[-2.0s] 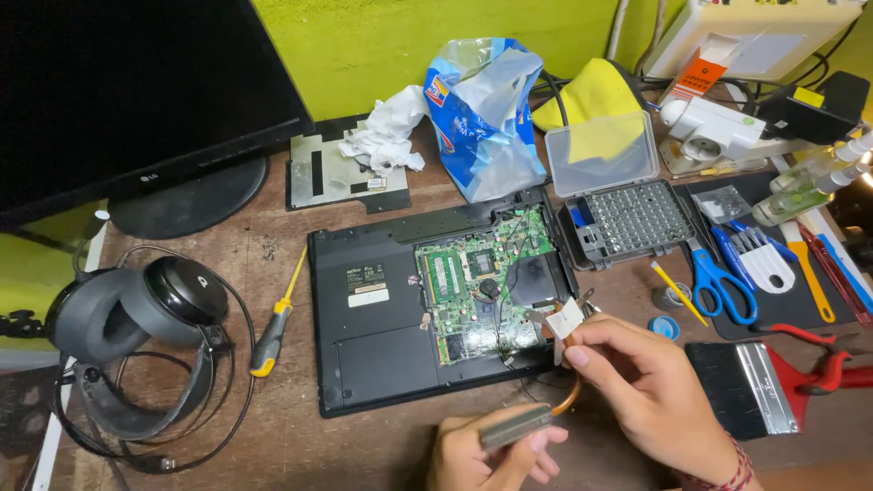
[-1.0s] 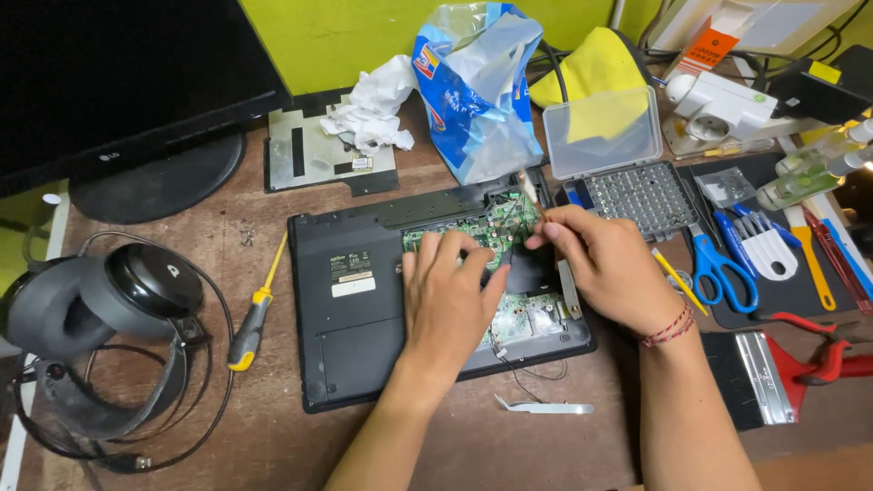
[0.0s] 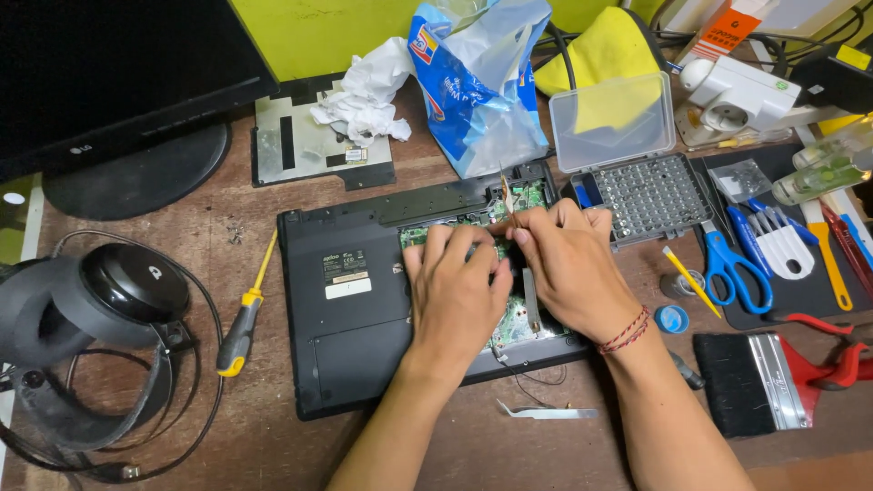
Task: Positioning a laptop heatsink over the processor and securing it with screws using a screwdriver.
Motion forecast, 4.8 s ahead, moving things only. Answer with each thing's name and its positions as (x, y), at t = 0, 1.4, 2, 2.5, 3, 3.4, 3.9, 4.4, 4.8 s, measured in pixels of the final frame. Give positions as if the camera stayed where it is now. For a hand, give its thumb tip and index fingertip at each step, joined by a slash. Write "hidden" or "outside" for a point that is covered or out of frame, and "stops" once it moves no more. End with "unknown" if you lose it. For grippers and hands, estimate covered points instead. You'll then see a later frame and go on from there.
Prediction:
laptop heatsink with copper pipe: (518, 245) (517, 252) (517, 255) (570, 245) (546, 244) (549, 241) (550, 238) (545, 238) (531, 229)
left hand: (499, 265)/(489, 279) (498, 292)/(493, 274) (497, 291)/(496, 278) (501, 285)/(500, 274) (496, 280)/(500, 263) (498, 281)/(502, 264) (499, 284)/(502, 264) (498, 284)/(500, 261) (495, 290)/(494, 263)
right hand: (515, 233)/(513, 237) (520, 237)/(516, 245) (520, 238)/(518, 245) (565, 219)/(555, 228) (544, 234)/(539, 243) (545, 231)/(540, 242) (546, 228)/(541, 245) (538, 229)/(533, 244) (538, 231)/(533, 251)

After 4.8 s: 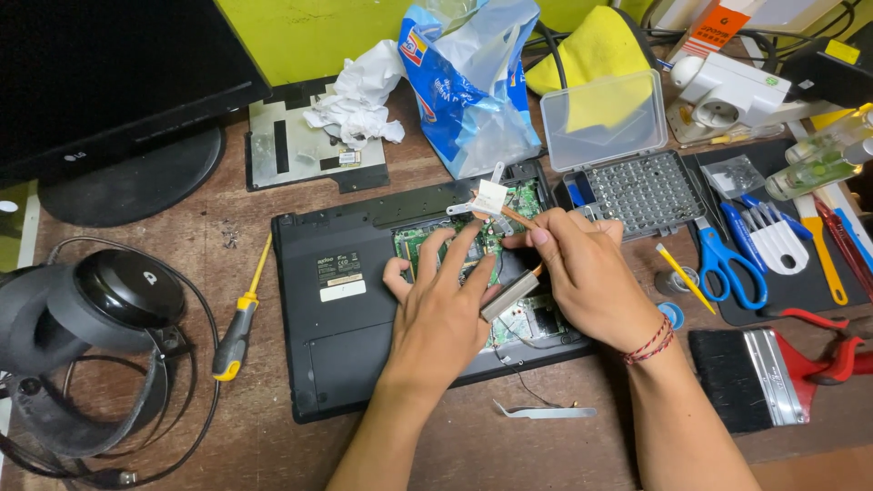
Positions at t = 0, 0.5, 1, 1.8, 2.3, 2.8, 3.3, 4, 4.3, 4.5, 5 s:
laptop heatsink with copper pipe: (524, 229) (548, 217) (533, 214) (511, 216) (510, 213) (510, 217) (521, 216) (531, 216) (530, 218) (515, 223) (494, 223)
left hand: (490, 290)/(488, 263) (497, 287)/(492, 267) (503, 289)/(492, 267) (496, 287)/(492, 265) (495, 288)/(491, 266) (492, 288)/(495, 261) (499, 289)/(494, 259) (497, 284)/(500, 259) (497, 285)/(496, 255) (500, 286)/(493, 252) (483, 322)/(489, 254)
right hand: (530, 231)/(526, 250) (562, 213)/(548, 238) (542, 200)/(547, 238) (517, 207)/(525, 238) (518, 206)/(523, 231) (518, 211)/(520, 236) (533, 209)/(531, 235) (540, 211)/(541, 238) (538, 212)/(541, 242) (527, 218)/(525, 243) (505, 217)/(506, 242)

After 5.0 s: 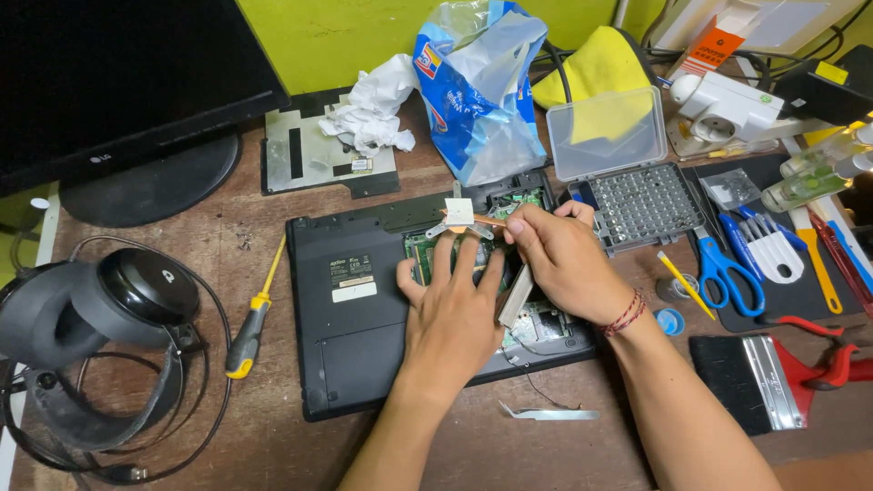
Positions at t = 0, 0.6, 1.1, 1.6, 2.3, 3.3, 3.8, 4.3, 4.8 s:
laptop heatsink with copper pipe: (502, 228) (548, 222) (528, 236) (520, 243) (519, 241) (516, 233) (514, 235) (519, 234) (511, 226)
left hand: (489, 324)/(497, 258) (515, 291)/(498, 267) (531, 305)/(504, 268) (523, 298)/(508, 281) (450, 285)/(461, 284) (478, 282)/(462, 273) (469, 276)/(466, 277) (475, 277)/(470, 286) (478, 275)/(467, 287)
right hand: (513, 222)/(513, 247) (561, 216)/(561, 243) (540, 229)/(541, 256) (531, 235)/(532, 260) (534, 234)/(534, 259) (518, 234)/(525, 231) (521, 238)/(516, 228) (534, 234)/(524, 232) (526, 219)/(515, 221)

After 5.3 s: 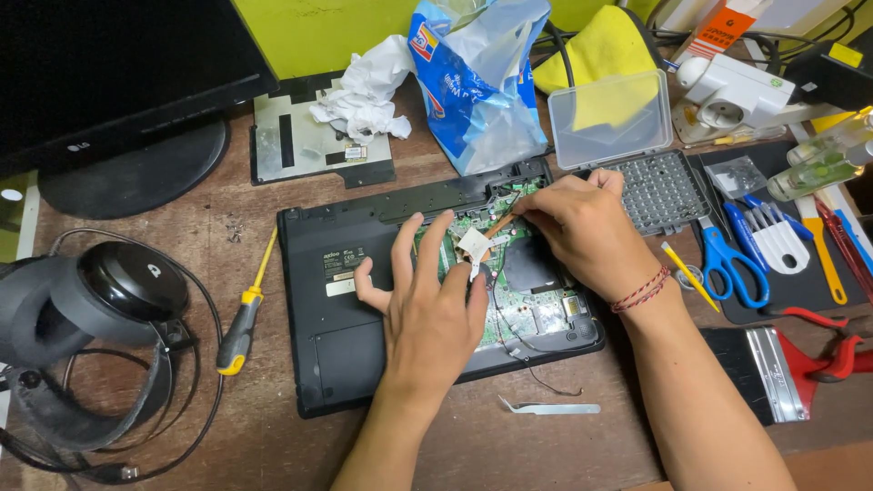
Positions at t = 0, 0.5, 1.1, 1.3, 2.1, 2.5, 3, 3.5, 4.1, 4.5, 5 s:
right hand: (529, 209)/(516, 219) (539, 213)/(522, 217) (561, 268)/(561, 222) (558, 267)/(550, 221) (522, 263)/(520, 262) (527, 250)/(520, 240) (523, 249)/(514, 240) (522, 243)/(516, 217) (511, 243)/(511, 220) stops

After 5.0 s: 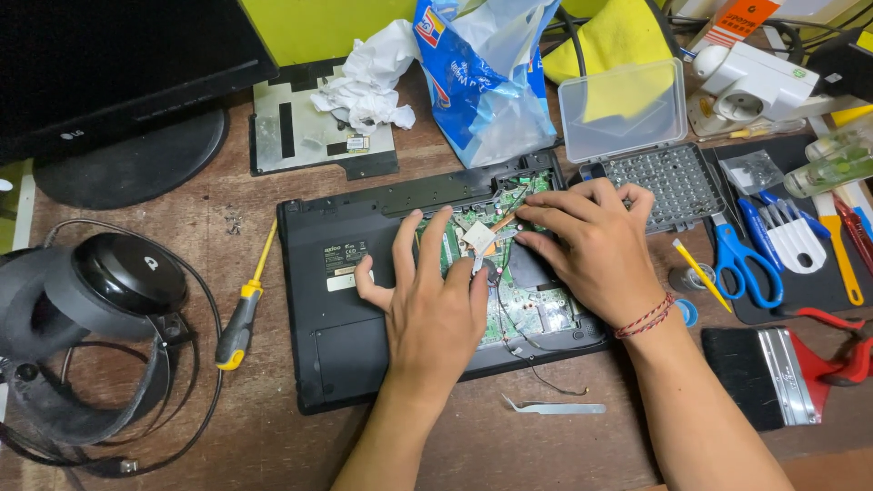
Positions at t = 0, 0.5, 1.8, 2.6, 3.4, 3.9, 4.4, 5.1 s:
left hand: (483, 268)/(468, 284) (482, 267)/(469, 285) (491, 271)/(490, 265) (488, 270)/(486, 268) (482, 269)/(473, 268) stops
right hand: (517, 235)/(517, 214) (517, 235)/(517, 215) (519, 241)/(523, 238) (519, 238)/(518, 223) (542, 225)/(532, 222) (544, 226)/(531, 222) (542, 221)/(529, 216) (544, 221)/(528, 215)

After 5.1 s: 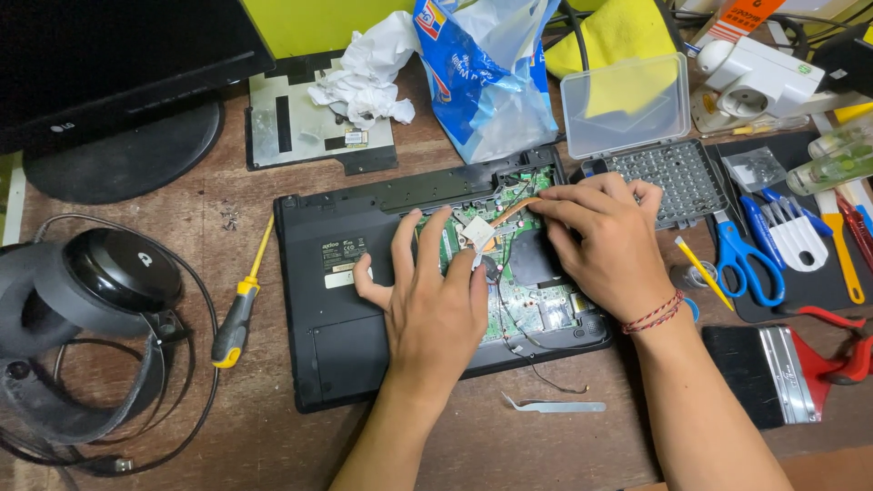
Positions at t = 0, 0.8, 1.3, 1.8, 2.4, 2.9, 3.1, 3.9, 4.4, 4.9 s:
left hand: (479, 265)/(473, 267) (478, 265)/(472, 267) (430, 245)/(443, 244) (453, 269)/(464, 271) (456, 271)/(467, 277) (447, 268)/(458, 271) (446, 267)/(457, 272) (445, 264)/(457, 269) (440, 252)/(441, 226) (229, 289)/(231, 279)
right hand: (545, 217)/(529, 211) (544, 216)/(530, 212) (524, 235)/(518, 229) (526, 233)/(523, 231) (525, 234)/(521, 232) (492, 291)/(493, 280) (488, 290)/(495, 285) (492, 283)/(491, 273) (485, 265)/(483, 258) (339, 311)/(354, 312)

